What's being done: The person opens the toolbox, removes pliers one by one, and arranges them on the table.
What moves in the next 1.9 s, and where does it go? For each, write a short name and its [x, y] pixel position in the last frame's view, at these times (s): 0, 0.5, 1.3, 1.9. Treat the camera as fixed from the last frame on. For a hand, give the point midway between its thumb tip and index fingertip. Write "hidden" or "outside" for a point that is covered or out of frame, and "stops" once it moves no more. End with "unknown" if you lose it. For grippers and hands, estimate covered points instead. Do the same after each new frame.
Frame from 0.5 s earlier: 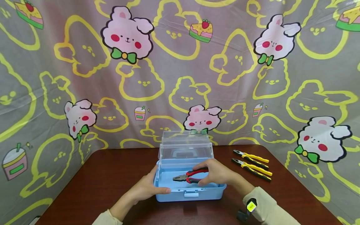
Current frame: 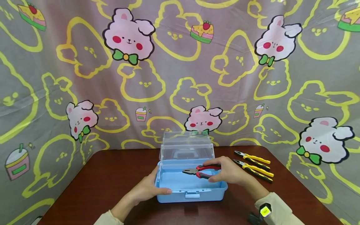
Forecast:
red and black pliers: [201, 172] [219, 168] [243, 166] [243, 174]
right hand: [204, 174] [224, 169] [246, 170] [247, 177]

